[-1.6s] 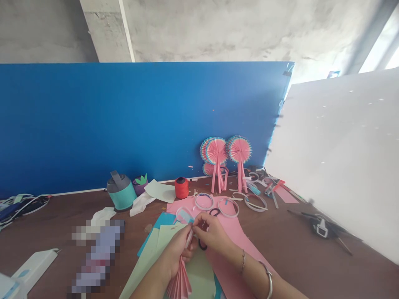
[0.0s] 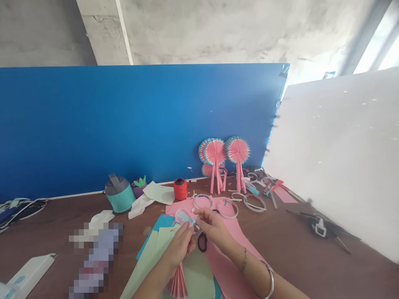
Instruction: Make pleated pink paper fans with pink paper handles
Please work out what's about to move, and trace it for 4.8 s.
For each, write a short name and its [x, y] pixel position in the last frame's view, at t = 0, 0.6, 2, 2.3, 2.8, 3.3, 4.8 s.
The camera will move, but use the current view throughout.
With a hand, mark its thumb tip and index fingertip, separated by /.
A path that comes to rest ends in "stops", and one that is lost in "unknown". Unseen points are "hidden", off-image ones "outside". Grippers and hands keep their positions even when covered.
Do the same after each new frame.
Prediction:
pleated pink paper fan with blue edge: [180, 266] [179, 265] [178, 252] [184, 240] [185, 239] [187, 237] [187, 241]
left hand: [196, 223]/[197, 234] [189, 229]/[191, 232] [174, 209]/[183, 222] [173, 211]/[177, 211] [173, 211]/[179, 213] [171, 212]/[185, 210] [175, 210]/[181, 207]
right hand: [197, 222]/[194, 218] [196, 225]/[191, 228] [201, 212]/[209, 223] [198, 220]/[202, 226] [199, 219]/[194, 217] [189, 234]/[186, 239] [195, 225]/[192, 220]

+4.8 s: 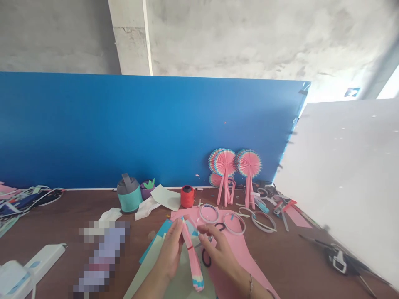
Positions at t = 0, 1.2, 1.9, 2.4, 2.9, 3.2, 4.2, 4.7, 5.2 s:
pleated pink paper fan with blue edge: [193, 253] [200, 238] [200, 238] [199, 237] [199, 238] [200, 240] [200, 240] [201, 236] [196, 235]
left hand: [183, 218]/[188, 216] [198, 236]/[200, 238] [195, 234]/[197, 239] [196, 234]/[197, 238] [194, 234]/[196, 242] [191, 235]/[195, 242] [186, 227]/[187, 235] [177, 217]/[173, 215] [189, 223]/[193, 226]
right hand: [200, 236]/[197, 230] [200, 238]/[201, 247] [200, 236]/[200, 247] [200, 237]/[199, 246] [199, 237]/[198, 245] [198, 237]/[199, 247] [199, 235]/[203, 245] [202, 233]/[204, 242] [202, 238]/[198, 232]

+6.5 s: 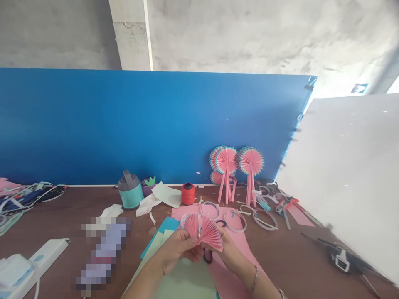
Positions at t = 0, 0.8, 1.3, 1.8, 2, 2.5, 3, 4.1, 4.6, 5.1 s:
pleated pink paper fan with blue edge: [201, 232] [202, 233] [202, 246] [198, 254] [196, 243] [193, 230] [193, 229] [193, 233] stops
left hand: [199, 238]/[202, 249] [201, 243]/[202, 255] [201, 243]/[200, 251] [196, 254]/[196, 248] [195, 244]/[194, 239] [192, 230]/[192, 228] [191, 228]/[191, 227] [191, 232]/[188, 235] stops
right hand: [200, 246]/[200, 242] [202, 243]/[196, 246] [215, 227]/[208, 221] [207, 239]/[204, 236] [208, 233]/[206, 233] [209, 230]/[206, 228] [209, 229]/[205, 231] [212, 226]/[206, 233] [211, 227]/[204, 230] [210, 226]/[207, 230]

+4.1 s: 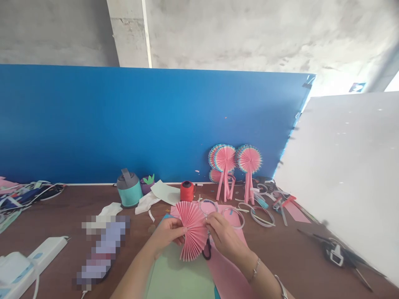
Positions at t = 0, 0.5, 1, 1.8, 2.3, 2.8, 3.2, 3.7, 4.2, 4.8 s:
pleated pink paper fan with blue edge: [191, 230] [191, 230] [191, 231] [191, 232] [192, 234] [192, 229] [192, 230] [193, 233] [194, 236] [195, 239]
left hand: [190, 229]/[187, 232] [188, 227]/[185, 232] [188, 229]/[187, 234] [190, 230]/[188, 236] [190, 231]/[188, 236] [189, 228]/[187, 232] [190, 228]/[188, 233] [192, 231]/[190, 237] [196, 235]/[193, 240] [198, 238]/[193, 243]
right hand: [211, 223]/[205, 230] [209, 224]/[202, 227] [209, 223]/[206, 227] [210, 222]/[205, 227] [211, 222]/[205, 227] [212, 222]/[207, 229] [208, 226]/[206, 230] [208, 229]/[204, 234] [201, 233]/[200, 240] [202, 234]/[198, 239]

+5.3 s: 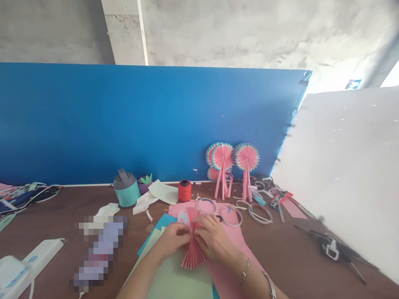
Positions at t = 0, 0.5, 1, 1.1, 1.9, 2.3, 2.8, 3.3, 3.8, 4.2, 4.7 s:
pleated pink paper fan with blue edge: [193, 238] [191, 227] [189, 222] [189, 222] [190, 224] [187, 222] [191, 227] [191, 227] [190, 235] [185, 225] [193, 224]
left hand: [195, 237]/[191, 243] [189, 225]/[192, 229] [186, 220]/[191, 220] [186, 220]/[191, 221] [188, 221]/[186, 224] [186, 218]/[185, 222] [190, 222]/[192, 223] [190, 223]/[189, 227] [196, 228]/[196, 227] [188, 219]/[188, 218] [192, 221]/[193, 217]
right hand: [199, 233]/[196, 239] [212, 220]/[207, 214] [212, 217]/[208, 219] [212, 219]/[207, 214] [206, 222]/[208, 232] [211, 214]/[212, 224] [205, 225]/[203, 227] [204, 224]/[201, 234] [201, 227]/[200, 241] [205, 216]/[202, 220] [207, 215]/[206, 207]

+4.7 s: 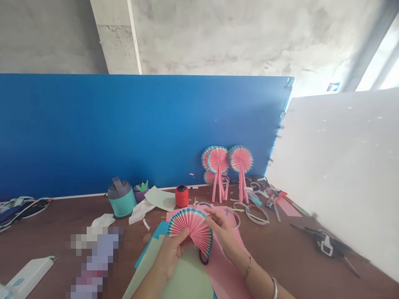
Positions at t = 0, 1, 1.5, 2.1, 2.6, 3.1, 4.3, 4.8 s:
pleated pink paper fan with blue edge: [191, 230] [192, 221] [191, 218] [191, 234] [191, 232] [190, 228] [198, 225] [199, 223]
left hand: [190, 227]/[191, 223] [185, 224]/[184, 225] [182, 225]/[182, 222] [183, 227]/[184, 220] [182, 227]/[182, 218] [181, 223]/[180, 221] [187, 230]/[188, 231] [190, 235]/[187, 237]
right hand: [205, 219]/[203, 212] [202, 223]/[201, 210] [204, 221]/[203, 214] [204, 222]/[203, 211] [204, 222]/[201, 214] [205, 221]/[202, 216] [199, 225]/[197, 221] [201, 224]/[198, 221]

